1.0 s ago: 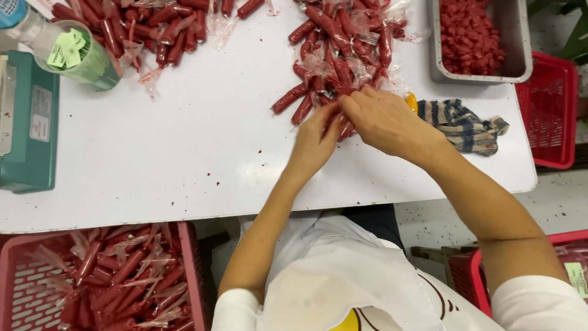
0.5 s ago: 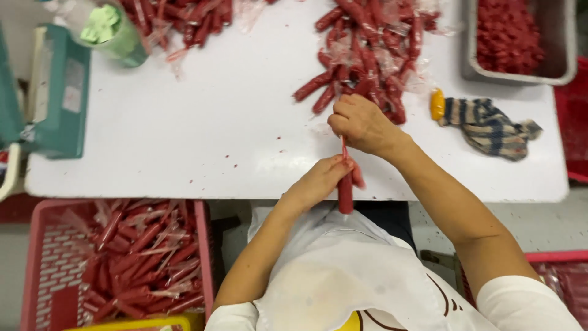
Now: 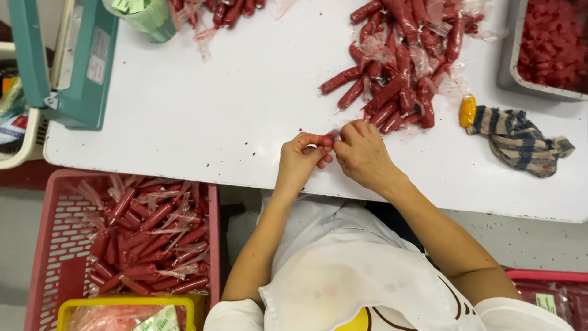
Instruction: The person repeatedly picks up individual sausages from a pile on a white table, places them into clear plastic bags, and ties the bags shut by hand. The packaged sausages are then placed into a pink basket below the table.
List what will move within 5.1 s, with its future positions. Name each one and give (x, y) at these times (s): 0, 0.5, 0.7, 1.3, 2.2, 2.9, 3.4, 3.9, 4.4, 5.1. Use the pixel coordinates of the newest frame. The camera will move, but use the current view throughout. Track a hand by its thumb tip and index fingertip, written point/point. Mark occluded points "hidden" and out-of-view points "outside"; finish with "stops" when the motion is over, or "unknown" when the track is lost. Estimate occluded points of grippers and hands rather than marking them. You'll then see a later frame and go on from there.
red sausage in clear plastic bag: (327, 143) (351, 159) (335, 160) (371, 153) hidden hidden hidden hidden hidden hidden
red sausage in clear plastic bag: hidden hidden hidden hidden (426, 41) (358, 169) (349, 129) (465, 147) (345, 139) (354, 149)
left hand: (331, 147)/(330, 142) (347, 144)/(347, 142) (333, 143)/(333, 142) (384, 153)/(382, 147) (251, 164)/(244, 153) (364, 138)/(375, 146) (343, 125)/(347, 126) (468, 128)/(466, 136) (342, 145)/(345, 144) (353, 149)/(351, 145)
right hand: (339, 146)/(345, 152) (362, 144)/(359, 128) (339, 146)/(337, 141) (378, 133)/(376, 136) (424, 62)/(420, 57) (367, 104)/(374, 109) (353, 124)/(356, 119) (514, 90)/(517, 88) (372, 140)/(372, 138) (360, 151)/(360, 138)

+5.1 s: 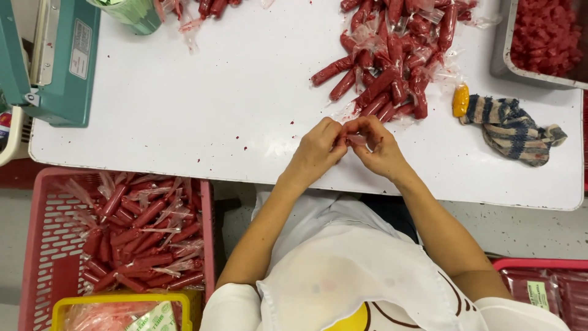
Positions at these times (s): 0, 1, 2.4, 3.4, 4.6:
red sausage in clear plastic bag: (344, 140) (372, 132) (156, 204) stops
red sausage in clear plastic bag: hidden hidden (472, 41) (327, 113) (346, 139)
left hand: (343, 139)/(341, 135) (371, 133)/(374, 133) (363, 159)/(365, 151) (333, 87)/(337, 90) (349, 142)/(349, 135)
right hand: (350, 141)/(350, 128) (380, 119)/(376, 118) (459, 42)/(473, 58) (384, 61)/(371, 40) (363, 145)/(357, 149)

